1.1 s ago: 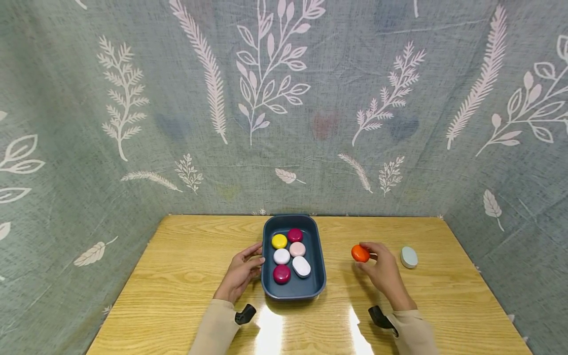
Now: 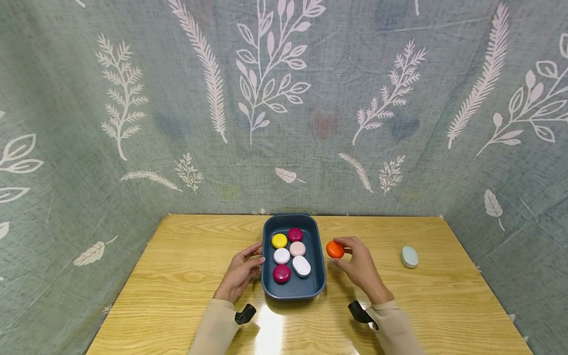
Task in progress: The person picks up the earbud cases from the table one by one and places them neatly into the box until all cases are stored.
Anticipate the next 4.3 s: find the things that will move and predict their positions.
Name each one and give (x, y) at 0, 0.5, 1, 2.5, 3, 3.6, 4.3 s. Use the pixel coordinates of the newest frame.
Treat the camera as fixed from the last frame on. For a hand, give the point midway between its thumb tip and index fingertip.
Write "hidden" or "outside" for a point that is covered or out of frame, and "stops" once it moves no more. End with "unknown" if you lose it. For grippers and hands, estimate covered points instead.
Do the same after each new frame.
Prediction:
orange round earbud case: (335, 249) (319, 249) (309, 252) (297, 285) stops
right hand: (327, 252) (311, 251) (299, 255) (290, 278) (302, 258) (329, 244) (366, 244)

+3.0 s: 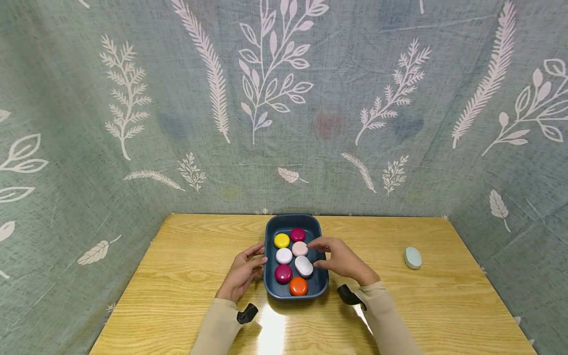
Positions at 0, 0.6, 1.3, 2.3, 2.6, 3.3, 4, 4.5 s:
pale blue oval earbud case: (413, 257) (413, 257) (413, 257) (413, 257) (413, 257) (412, 257) (400, 250) (380, 243)
right hand: (305, 258) (331, 245) (369, 245) (411, 253) (408, 257) (404, 258) (392, 251) (371, 245)

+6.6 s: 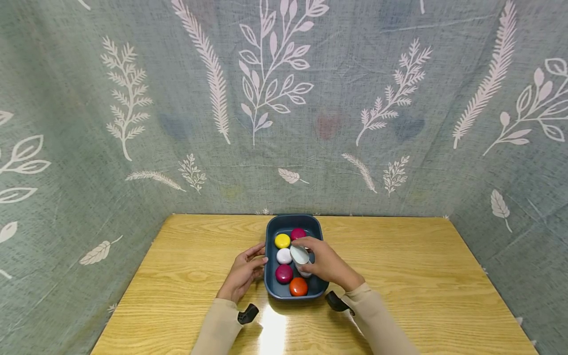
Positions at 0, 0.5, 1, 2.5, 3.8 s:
pale blue oval earbud case: (299, 254) (288, 267) (282, 277) (280, 288) (280, 288)
right hand: (289, 258) (278, 271) (271, 282) (319, 248) (367, 247)

